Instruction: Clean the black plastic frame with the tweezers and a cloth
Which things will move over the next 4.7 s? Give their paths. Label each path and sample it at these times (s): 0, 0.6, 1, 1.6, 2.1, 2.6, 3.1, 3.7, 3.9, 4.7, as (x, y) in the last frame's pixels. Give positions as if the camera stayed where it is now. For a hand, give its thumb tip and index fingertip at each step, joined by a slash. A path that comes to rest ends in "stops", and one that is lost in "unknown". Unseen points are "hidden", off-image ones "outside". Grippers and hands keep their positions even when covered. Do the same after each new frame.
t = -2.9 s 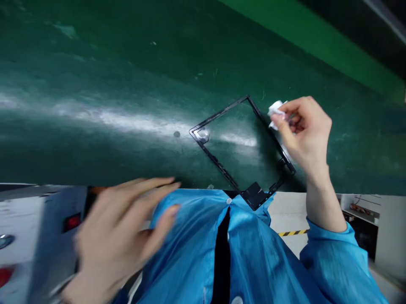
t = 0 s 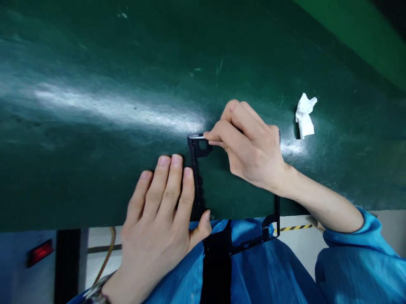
metal tweezers with pink markings: (202, 137) (201, 138) (201, 138) (202, 140) (202, 138) (201, 143) (202, 145) stops
left hand: (209, 211)/(192, 170) (208, 210)/(192, 172) (208, 209)/(193, 170) (208, 210)/(192, 170) (208, 209)/(192, 171) (208, 210)/(192, 170) (207, 211)/(188, 172) (207, 211)/(190, 171) (207, 211)/(190, 171) (202, 210)/(205, 174)
right hand: (230, 128)/(216, 137) (221, 128)/(214, 137) unknown

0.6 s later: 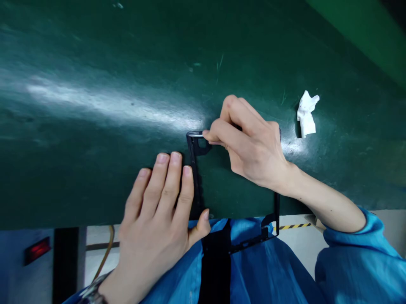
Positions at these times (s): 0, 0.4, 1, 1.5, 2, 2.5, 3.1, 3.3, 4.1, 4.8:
metal tweezers with pink markings: (201, 135) (201, 136) (201, 137) (201, 135) (201, 140) (202, 143) (202, 144) (202, 142) (202, 144) (203, 147)
left hand: (207, 209)/(191, 170) (208, 208)/(192, 168) (207, 209)/(191, 169) (207, 208)/(192, 169) (208, 209)/(192, 169) (207, 210)/(187, 170) (206, 210)/(190, 169) (206, 210)/(190, 169) (202, 209)/(204, 172) (200, 210)/(203, 172)

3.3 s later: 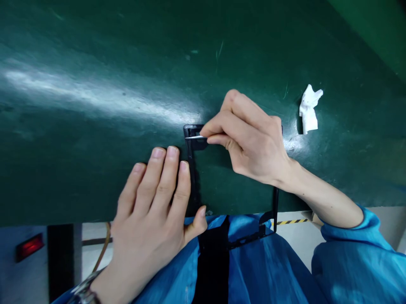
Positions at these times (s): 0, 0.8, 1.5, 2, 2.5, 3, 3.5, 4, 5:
black plastic frame: (233, 186) (235, 194) (235, 193) (236, 192) (237, 194) stops
metal tweezers with pink markings: (200, 137) (200, 139) (201, 142) (200, 149) (201, 149) (202, 151) (202, 156) (202, 152) (202, 159)
left hand: (205, 206)/(187, 165) (200, 205)/(203, 168) (199, 206)/(201, 169) (199, 207)/(203, 168) (196, 193)/(183, 138) (200, 192)/(198, 133) (200, 192)/(198, 134) (200, 195)/(198, 137) (194, 190)/(198, 137)
right hand: (215, 125)/(204, 132) (235, 134)/(211, 137) (231, 135)/(210, 142) (229, 141)/(211, 146) (230, 141)/(218, 149) (224, 143)/(221, 150) (221, 146)/(214, 152) (219, 146)/(221, 151) (220, 149)/(216, 156)

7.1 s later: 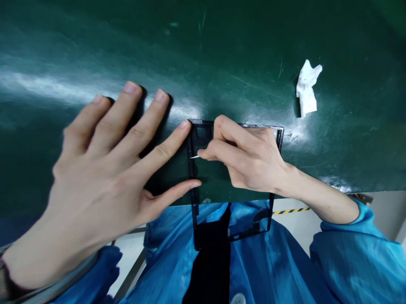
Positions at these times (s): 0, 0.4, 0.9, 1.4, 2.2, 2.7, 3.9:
metal tweezers with pink markings: (197, 157) (196, 157) (198, 165) (198, 169) (203, 161) (202, 160) (198, 164)
right hand: (216, 143)/(212, 154) (216, 146)/(215, 157) (218, 151)/(212, 162) (220, 154)/(214, 163) (216, 151)/(207, 155) (224, 152)/(211, 156) (214, 158)/(211, 161)

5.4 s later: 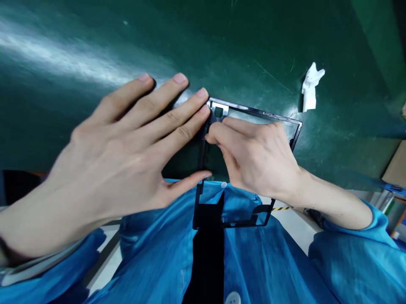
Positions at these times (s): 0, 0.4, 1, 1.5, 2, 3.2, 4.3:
metal tweezers with pink markings: (205, 139) (205, 141) (235, 154) (246, 152) (245, 147) (243, 154) (243, 158)
left hand: (208, 173)/(212, 104) (206, 174)/(212, 105) (203, 173)/(210, 106) (202, 172)/(212, 107) (196, 170)/(211, 109) (197, 173)/(210, 112) (196, 173)/(209, 112)
right hand: (227, 142)/(213, 141) (227, 144)/(214, 144) (233, 161)/(211, 137) (213, 149)/(204, 138) (222, 146)/(211, 138) (219, 152)/(208, 153) (219, 156)/(208, 154)

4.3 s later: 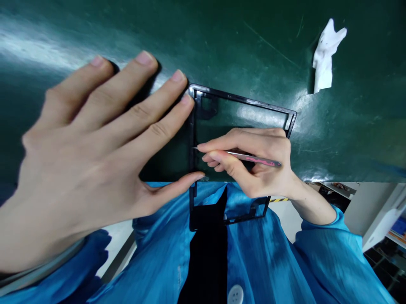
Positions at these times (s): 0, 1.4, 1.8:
left hand: (189, 174)/(191, 102) (191, 182)/(198, 121) (193, 177)/(200, 114)
right hand: (208, 157)/(196, 154) (207, 157)/(198, 162) (209, 150)/(201, 156)

